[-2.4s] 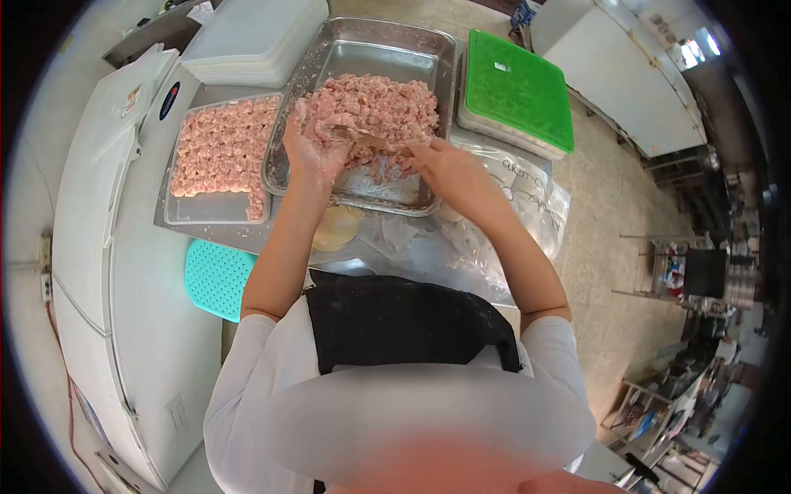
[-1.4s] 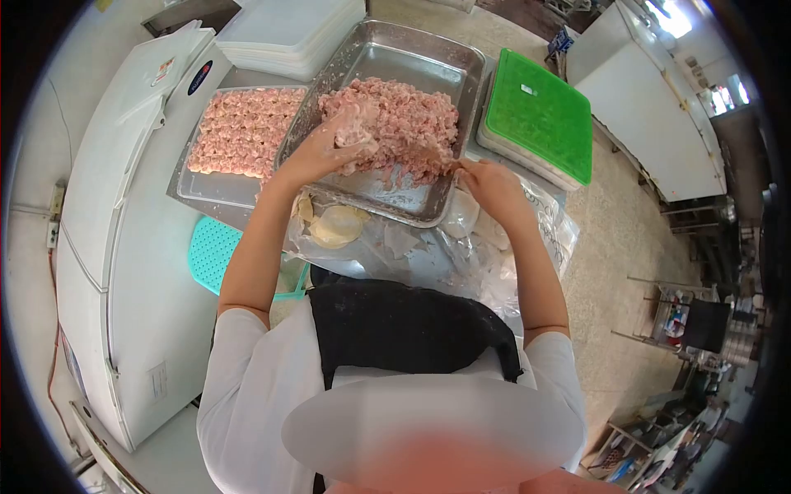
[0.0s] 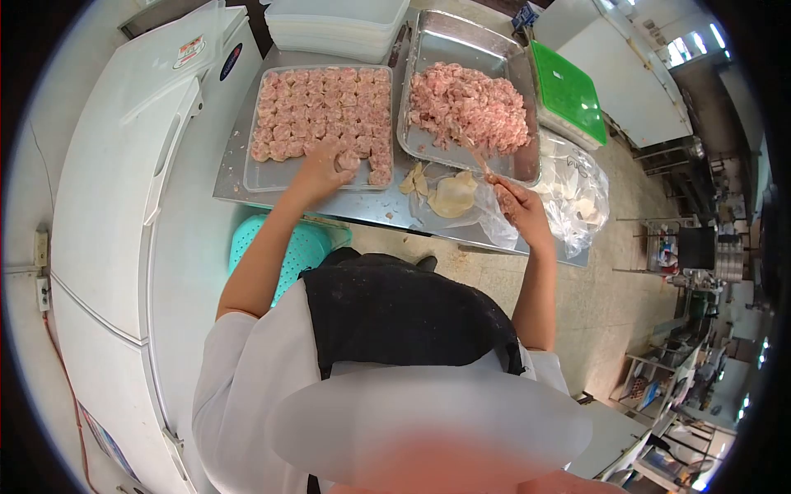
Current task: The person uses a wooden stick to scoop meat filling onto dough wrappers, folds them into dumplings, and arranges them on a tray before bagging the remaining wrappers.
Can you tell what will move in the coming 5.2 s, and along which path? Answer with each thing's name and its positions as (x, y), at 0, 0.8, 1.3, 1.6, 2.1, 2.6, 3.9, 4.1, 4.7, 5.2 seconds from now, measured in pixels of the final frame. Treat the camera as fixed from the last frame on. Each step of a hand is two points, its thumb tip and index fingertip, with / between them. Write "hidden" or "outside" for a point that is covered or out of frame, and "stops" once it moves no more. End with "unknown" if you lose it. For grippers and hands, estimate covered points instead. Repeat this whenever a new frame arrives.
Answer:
wooden filling stick: (482, 164) (486, 160) (446, 145) (489, 124) (473, 121) (471, 142) (472, 139) (489, 139) (461, 157) (513, 113)
dumpling wrapper with meat filling: (349, 161) (365, 157) stops
dumpling wrapper with meat filling: hidden hidden (455, 193) (460, 191) (454, 180) (463, 188) (417, 129) (415, 115) (405, 114) (457, 99)
left hand: (351, 177)/(345, 146) (356, 164)/(359, 137) (382, 161)/(384, 142) (465, 201)/(466, 187) (456, 174)/(454, 167) (466, 190)/(465, 183) (417, 123)/(424, 117) (402, 103)/(401, 100) (406, 107)/(395, 104) (450, 83)/(456, 79)
right hand: (495, 193)/(488, 184) (502, 179)/(495, 178) (471, 151)/(461, 141) (506, 133)/(497, 128) (487, 132)/(482, 128) (493, 149)/(489, 146) (488, 142)/(490, 143) (503, 140)/(506, 141) (476, 159)/(478, 160) (524, 118)/(509, 123)

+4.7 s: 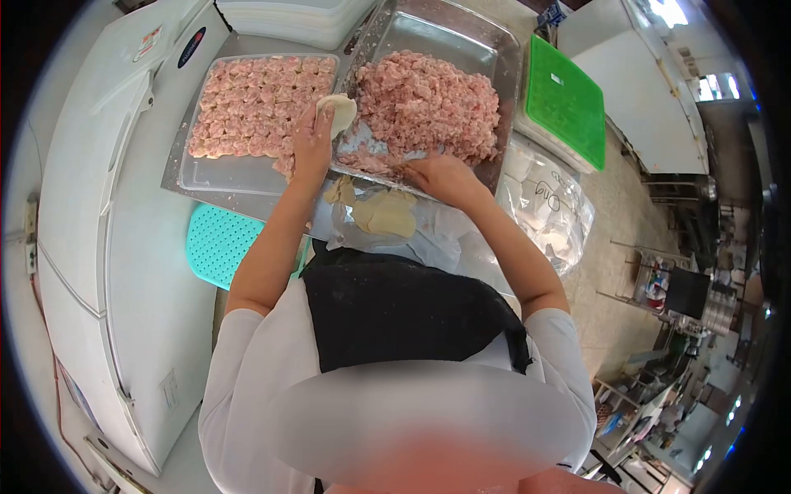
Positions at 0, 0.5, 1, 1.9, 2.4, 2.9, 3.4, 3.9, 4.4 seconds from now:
wooden filling stick: (395, 168) (454, 125) (453, 126) (512, 158) (496, 130) (485, 143) (521, 154) (445, 169) (372, 196)
dumpling wrapper with meat filling: (337, 114) (392, 100) (396, 94) (456, 125) (429, 111) (450, 123) (448, 140) (353, 137) (242, 167)
left hand: (329, 109)/(325, 103) (373, 83)/(390, 76) (360, 61)/(404, 62) (465, 152)/(480, 124) (448, 128)/(441, 105) (476, 156)/(472, 111) (478, 168)/(467, 118) (375, 174)/(369, 126) (243, 187)/(236, 156)
right hand: (412, 172)/(418, 173) (467, 133)/(450, 136) (481, 155)/(481, 143) (545, 178)/(536, 161) (525, 155)/(522, 141) (519, 169)/(508, 157) (549, 181)/(539, 162) (482, 200)/(479, 177) (391, 235)/(394, 216)

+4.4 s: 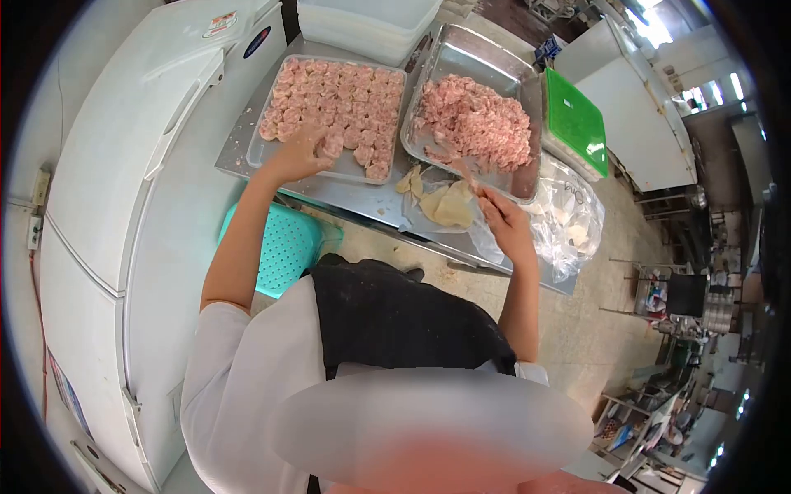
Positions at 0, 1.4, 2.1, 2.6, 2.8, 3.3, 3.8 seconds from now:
wooden filling stick: (465, 173) (493, 169) (480, 169) (454, 167) (470, 145) (488, 150) (506, 138)
dumpling wrapper with meat filling: (331, 146) (360, 169) stops
dumpling wrapper with meat filling: hidden (465, 203) (468, 208) (449, 191) (433, 193) (442, 163) (482, 122)
left hand: (334, 162)/(328, 134) (343, 145)/(342, 113) (465, 214)/(471, 201) (433, 177)/(439, 178) (435, 182)/(438, 183) (439, 153)/(441, 156) (449, 97)/(484, 103)
right hand: (483, 203)/(480, 190) (507, 185)/(509, 185) (498, 169)/(497, 173) (472, 170)/(470, 173) (489, 152)/(486, 154) (503, 159)/(495, 169) (530, 162)/(524, 149)

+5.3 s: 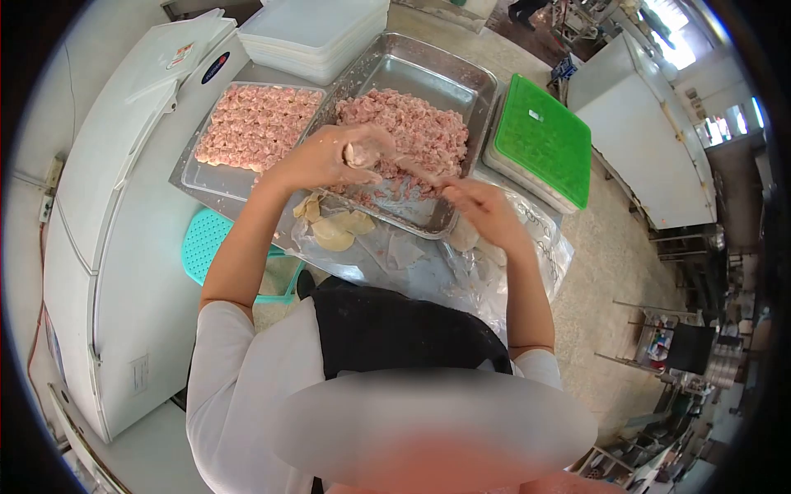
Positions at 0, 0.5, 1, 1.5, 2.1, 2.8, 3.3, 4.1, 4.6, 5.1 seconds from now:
wooden filling stick: (423, 174) (317, 155) (304, 187) (350, 218) (387, 190) (361, 197) (387, 144) (372, 143) (411, 169) (439, 165)
dumpling wrapper with meat filling: (361, 153) (266, 154) (217, 168) (252, 178) stops
dumpling wrapper with meat filling: hidden hidden hidden hidden (333, 231) (332, 226) (338, 130) (344, 117) (371, 158) (369, 136)
left hand: (378, 185)/(387, 148) (274, 183)/(285, 147) (219, 187)/(224, 158) (254, 178)/(250, 149) (248, 181)/(246, 154) (321, 221)/(321, 218) (320, 116)/(336, 112) (311, 83)/(347, 91) (382, 163)/(391, 135) (382, 154)/(380, 138)
right hand: (447, 195)/(440, 180) (345, 183)/(347, 167) (316, 216)/(322, 200) (357, 255)/(359, 244) (399, 204)/(406, 208) (376, 201)/(384, 204) (396, 150)/(379, 158) (399, 169)/(399, 153) (437, 192)/(429, 180) (463, 187)/(463, 173)

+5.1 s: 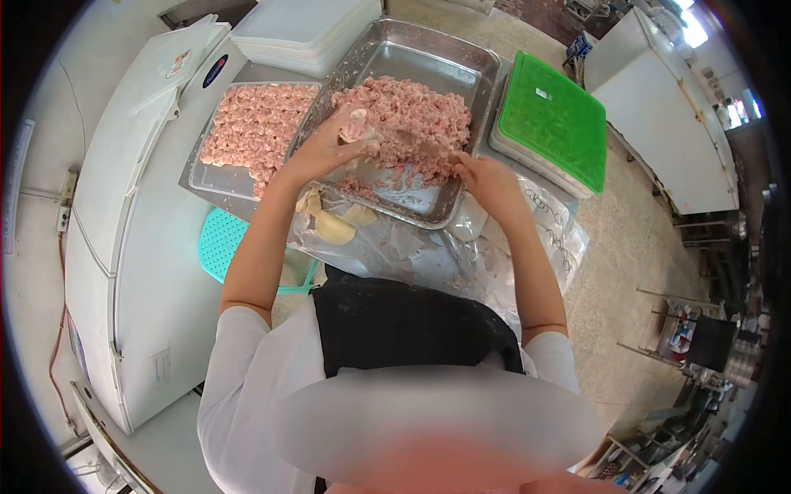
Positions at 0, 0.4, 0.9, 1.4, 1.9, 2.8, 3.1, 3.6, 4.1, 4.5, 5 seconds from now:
wooden filling stick: (435, 152) (389, 159) (258, 176) (353, 221) (413, 183) (406, 156) (370, 192) (373, 194) (370, 135) (394, 148) (407, 157)
dumpling wrapper with meat filling: (357, 127) (331, 149) (223, 164) (241, 173) stops
dumpling wrapper with meat filling: (360, 215) (360, 215) (360, 215) (360, 215) (360, 215) (297, 186) (296, 158) (298, 140) (350, 139) stops
left hand: (369, 145)/(368, 129) (340, 170)/(343, 138) (226, 184)/(228, 151) (240, 180)/(234, 157) (243, 178)/(239, 154) (282, 181)/(293, 174) (286, 161)/(293, 152) (282, 128)/(296, 126) (332, 134)/(349, 134) (331, 123)/(353, 118) (311, 113)/(356, 109)
right hand: (461, 174)/(463, 159) (421, 183)/(426, 165) (278, 198)/(282, 180) (356, 263)/(359, 251) (421, 190)/(436, 201) (419, 167)/(431, 177) (385, 192)/(399, 201) (387, 197)/(394, 200) (362, 152)/(358, 147) (407, 162)/(394, 164) (434, 177)/(439, 167)

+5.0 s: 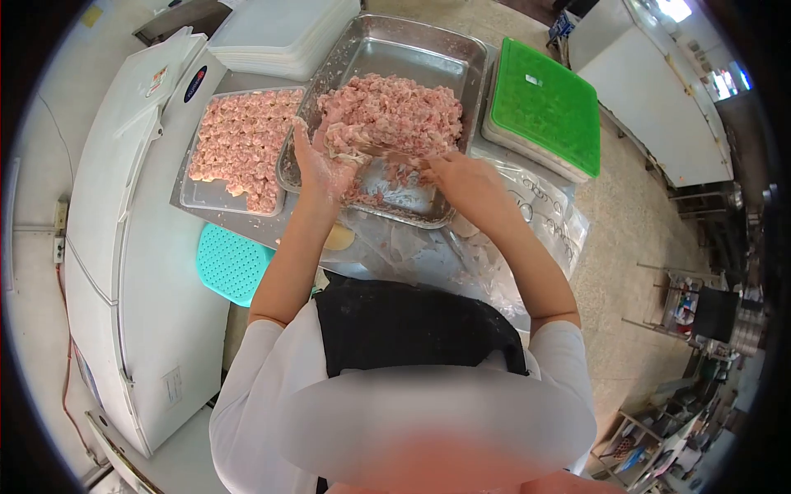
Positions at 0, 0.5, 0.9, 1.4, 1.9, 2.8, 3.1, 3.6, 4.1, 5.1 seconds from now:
wooden filling stick: (402, 158) (420, 147) (413, 142) (382, 167) (229, 178) (344, 199) (419, 178) (389, 151) (377, 200) (348, 151)
dumpling wrapper with meat filling: (347, 142) (356, 137) (349, 139) (311, 156) (221, 175) (223, 185) stops
round dough wrapper: (337, 237) (337, 237) (337, 237) (337, 237) (337, 237) (337, 237) (337, 237) (337, 237) (327, 232) (319, 137)
left hand: (298, 121)/(344, 113) (369, 146)/(365, 97) (364, 152)/(356, 136) (327, 182)/(327, 146) (226, 195)/(223, 159) (230, 191)/(213, 166) (225, 198)/(217, 173) (331, 240)/(332, 227) (322, 231)/(321, 221) (301, 138)/(317, 121)
right hand: (432, 177)/(435, 165) (445, 163)/(435, 163) (443, 158)/(438, 141) (417, 194)/(413, 181) (247, 201)/(252, 183) (349, 235)/(353, 226) (430, 185)/(442, 193) (415, 170)/(417, 171) (405, 195)/(412, 197) (356, 152)/(345, 169)

